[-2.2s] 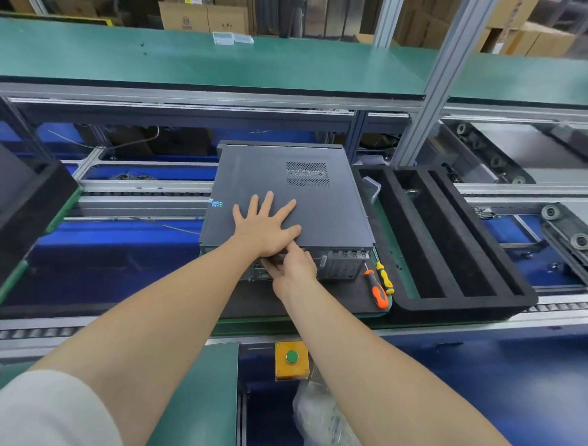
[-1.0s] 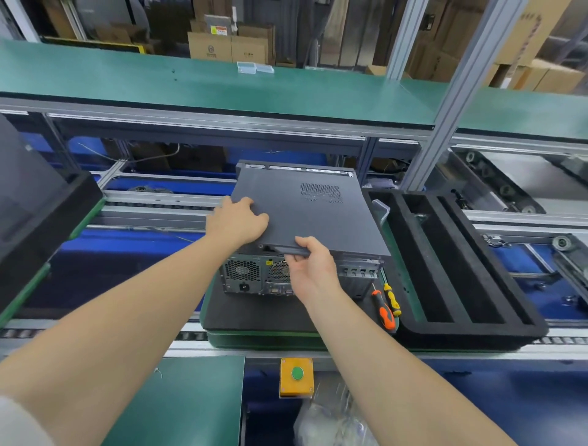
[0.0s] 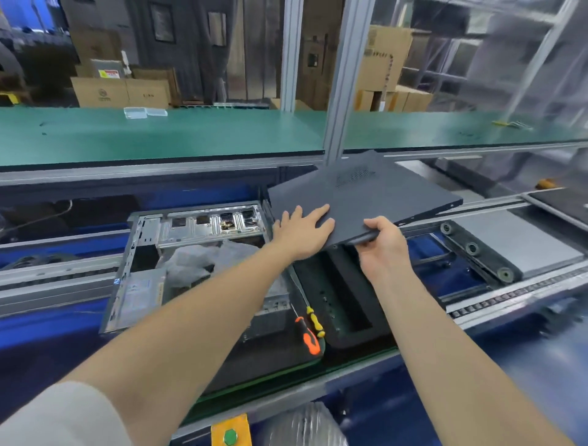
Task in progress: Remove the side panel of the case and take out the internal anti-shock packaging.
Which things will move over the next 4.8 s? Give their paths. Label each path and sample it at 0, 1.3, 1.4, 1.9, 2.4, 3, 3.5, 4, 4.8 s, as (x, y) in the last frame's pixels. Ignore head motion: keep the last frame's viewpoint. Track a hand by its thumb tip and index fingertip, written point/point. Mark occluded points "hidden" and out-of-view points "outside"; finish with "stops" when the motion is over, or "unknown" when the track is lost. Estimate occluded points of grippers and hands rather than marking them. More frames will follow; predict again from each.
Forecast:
dark gray side panel: (360, 198) (414, 190) (415, 192) (397, 206) (393, 212) stops
translucent air cushion packaging: (204, 262) (204, 262) (204, 262) (204, 262) (204, 262) (204, 262) (224, 278) (229, 275) (215, 222)
left hand: (331, 219)/(326, 206) (443, 191)/(417, 188) (444, 188)/(417, 184) (423, 197)/(404, 186) (422, 205)/(410, 193) (338, 207)/(343, 206) (202, 252)/(178, 260) (192, 272)/(183, 262) (161, 184)/(160, 197)
right hand: (361, 225)/(362, 217) (436, 160)/(432, 166) (430, 158)/(428, 163) (403, 172)/(403, 174) (401, 181)/(402, 185) (341, 192)/(337, 188) (236, 254)/(236, 248) (241, 265)/(249, 257) (240, 218)/(237, 212)

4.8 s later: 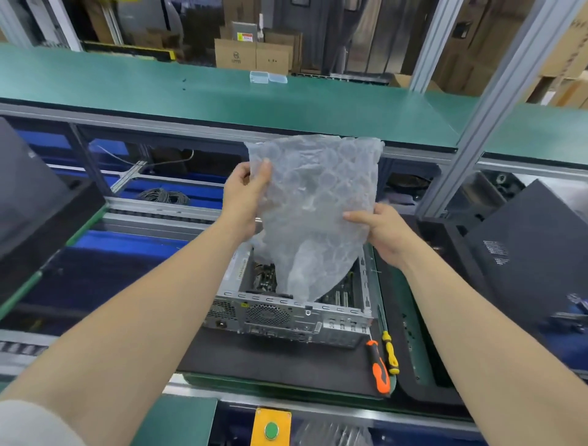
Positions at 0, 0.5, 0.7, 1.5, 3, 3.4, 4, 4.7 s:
translucent air cushion packaging: (312, 211) (344, 209) (343, 228) (330, 260) (353, 234) (394, 299) (397, 385) outside
left hand: (271, 162)/(267, 174) (308, 212)/(308, 207) (307, 219)/(309, 208) (315, 245)/(309, 231) (337, 210)/(323, 212) (395, 269)/(400, 279) (380, 371)/(390, 382) outside
right hand: (342, 217)/(340, 208) (375, 223)/(375, 210) (387, 227)/(381, 215) (368, 241)/(355, 243) (392, 236)/(371, 224) unknown

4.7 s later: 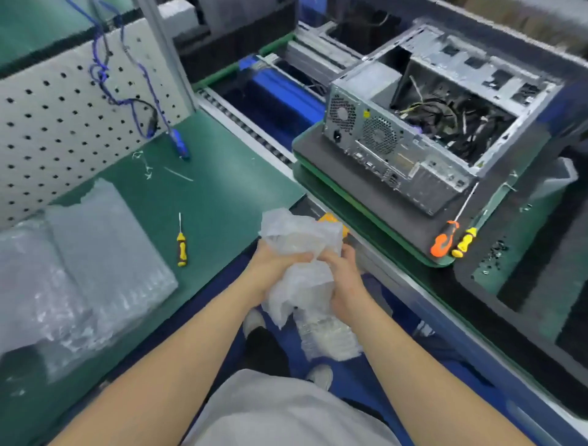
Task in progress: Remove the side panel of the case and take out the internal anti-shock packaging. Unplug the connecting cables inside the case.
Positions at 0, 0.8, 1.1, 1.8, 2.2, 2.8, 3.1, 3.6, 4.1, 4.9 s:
translucent air cushion packaging: (299, 262) (14, 281) (55, 283) (43, 275) (43, 275) hidden hidden hidden hidden hidden
black cable bundle: (464, 127) (464, 127) (464, 127) (464, 127) (464, 127) (464, 127) (464, 127) (490, 125) (495, 117) (477, 119)
left hand: (316, 258)/(305, 239) outside (10, 314)/(20, 286) (136, 215)/(138, 206) (318, 187)/(324, 184) (457, 117)/(464, 122) (443, 92)/(452, 96) (480, 123)/(484, 119) (496, 121)/(491, 125) (485, 121)/(494, 119)
right hand: (314, 256)/(325, 246) outside (15, 311)/(29, 276) (164, 219)/(172, 199) (341, 191)/(348, 174) (506, 141)/(504, 131) (520, 107)/(516, 101) (569, 132)/(563, 124) (513, 117)/(497, 120) (515, 114)/(493, 116)

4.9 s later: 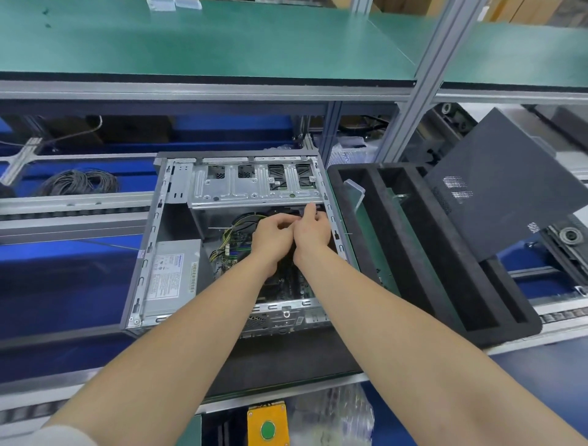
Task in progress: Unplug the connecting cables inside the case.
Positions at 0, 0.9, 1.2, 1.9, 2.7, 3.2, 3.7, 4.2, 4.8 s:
black cable bundle: (294, 230) (298, 228) (299, 229) (303, 234) (301, 237) (293, 236) (301, 254) (301, 249) (308, 245)
left hand: (299, 225)/(304, 219) (293, 219)/(298, 219) (311, 196)/(311, 173) (308, 193)/(311, 180) (285, 202)/(295, 183) (269, 233)/(300, 225) (299, 236)/(311, 239) (310, 249)/(304, 245) (302, 237)/(308, 240)
right hand: (313, 205)/(301, 217) (310, 215)/(302, 223) (316, 212)/(309, 212) (312, 219)/(304, 220) (307, 220)/(295, 229) (296, 260)/(284, 235) (307, 282)/(297, 250) (299, 278)/(290, 258) (309, 241)/(306, 248)

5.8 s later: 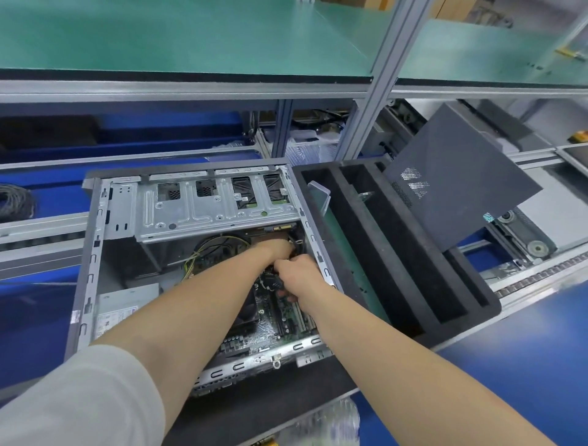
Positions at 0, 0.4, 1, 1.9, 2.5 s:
right hand: (278, 266)/(283, 267) (280, 270)/(283, 267) (281, 268)/(289, 262) stops

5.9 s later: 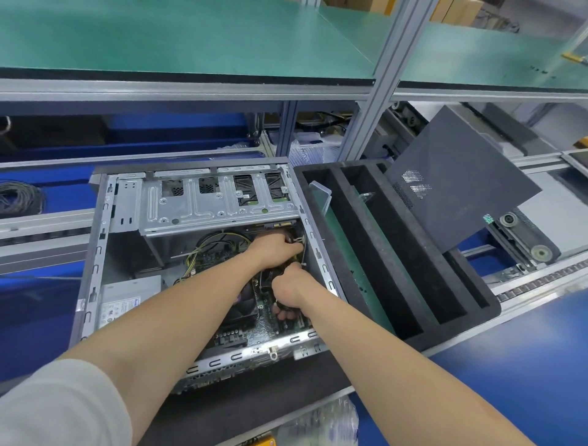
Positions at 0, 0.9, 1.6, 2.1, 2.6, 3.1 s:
black cable bundle: (278, 272) (277, 274) (280, 266) (275, 274) (285, 291) (286, 296)
left hand: (299, 245)/(282, 257) (279, 281)/(274, 273) (257, 285)/(286, 296) (269, 277)/(246, 284) (278, 301)/(292, 286) (275, 310)/(292, 289)
right hand: (278, 286)/(286, 277) (281, 262)/(283, 260) (306, 255)/(309, 261) (309, 317)/(301, 322) (305, 305)/(300, 305) (305, 305)/(304, 305)

